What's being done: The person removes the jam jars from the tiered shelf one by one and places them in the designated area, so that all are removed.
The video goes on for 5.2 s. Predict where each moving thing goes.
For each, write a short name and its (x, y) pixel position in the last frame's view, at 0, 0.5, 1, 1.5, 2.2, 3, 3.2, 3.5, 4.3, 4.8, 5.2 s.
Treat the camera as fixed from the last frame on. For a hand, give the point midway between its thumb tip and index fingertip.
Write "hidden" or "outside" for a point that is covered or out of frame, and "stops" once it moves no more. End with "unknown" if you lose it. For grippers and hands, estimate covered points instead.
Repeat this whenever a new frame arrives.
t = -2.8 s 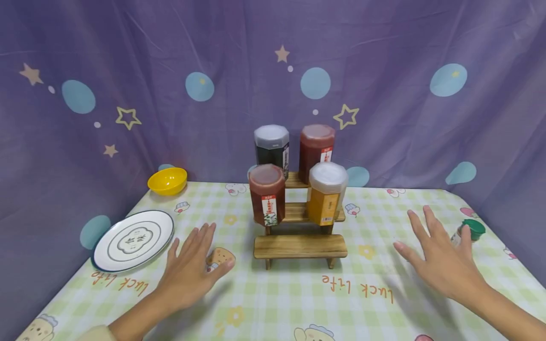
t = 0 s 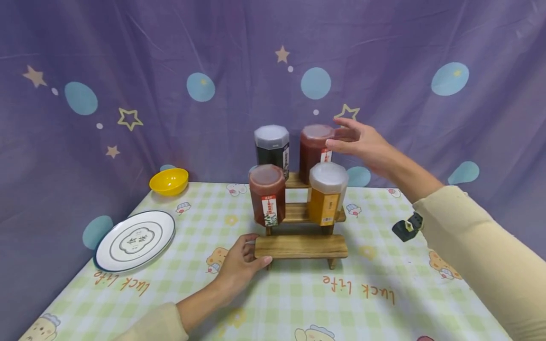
red jam jar: (317, 152) (317, 151) (318, 151) (340, 141) (379, 155) (375, 200) (372, 207) (370, 213) (369, 216) stops
right hand: (323, 132) (307, 138) (308, 137) (330, 127) (374, 138) (370, 186) (367, 192) (365, 199) (363, 202) (370, 180) (359, 156)

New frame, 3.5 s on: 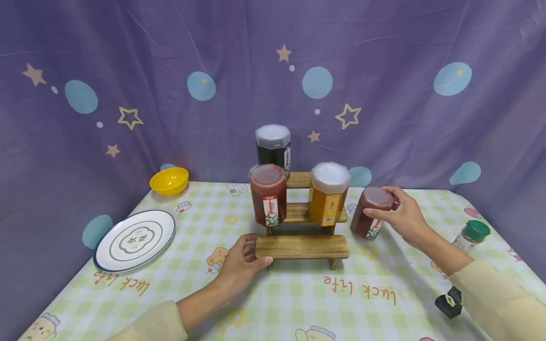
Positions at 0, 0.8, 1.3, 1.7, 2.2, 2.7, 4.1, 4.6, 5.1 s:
right hand: (367, 199) (364, 202) (372, 180) (361, 156) (339, 142) (319, 139) (272, 132) (261, 139) (260, 142)

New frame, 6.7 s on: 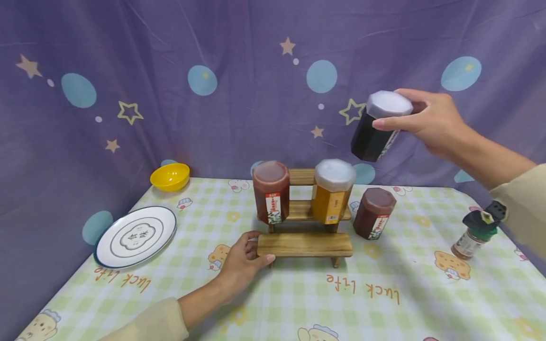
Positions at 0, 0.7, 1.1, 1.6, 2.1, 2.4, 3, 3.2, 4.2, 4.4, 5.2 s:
black jam jar: (381, 126) (427, 153) (439, 174) (430, 201) (421, 214) (421, 219) (422, 220) (422, 220) (427, 221) stops
right hand: (374, 111) (421, 141) (431, 163) (428, 186) (418, 200) (420, 203) (418, 205) (417, 202) (358, 179) (340, 178) (322, 176)

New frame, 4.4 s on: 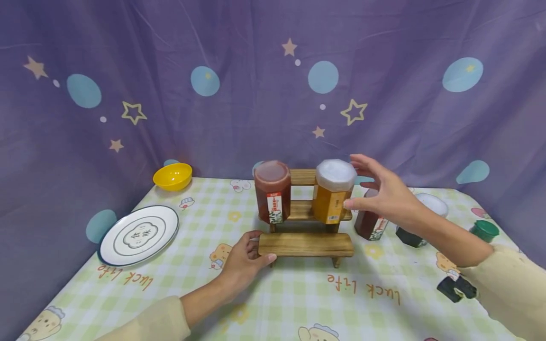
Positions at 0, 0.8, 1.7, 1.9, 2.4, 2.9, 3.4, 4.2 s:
yellow jam jar: (334, 191) (334, 192) (352, 206) (367, 216) (399, 230) (402, 249) (400, 252) (389, 263)
right hand: (340, 178) (323, 176) (344, 191) (360, 199) (395, 216) (398, 234) (393, 238) (393, 236)

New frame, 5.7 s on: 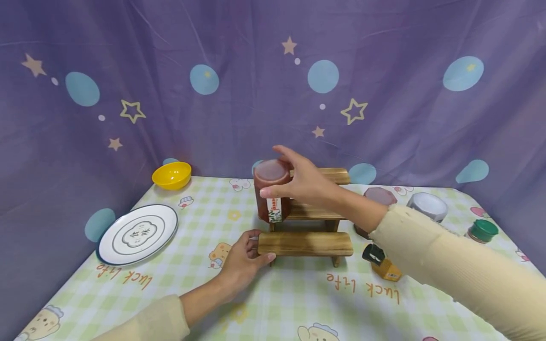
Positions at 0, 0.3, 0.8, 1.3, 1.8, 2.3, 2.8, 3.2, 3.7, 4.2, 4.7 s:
red jam jar: (272, 190) (272, 191) (273, 191) (288, 193) (326, 197) (377, 199) (426, 205) (460, 211) (484, 225) (473, 249) (452, 261)
right hand: (262, 168) (257, 173) (256, 176) (269, 182) (310, 183) (365, 182) (421, 186) (454, 190) (481, 205) (469, 232) (444, 247)

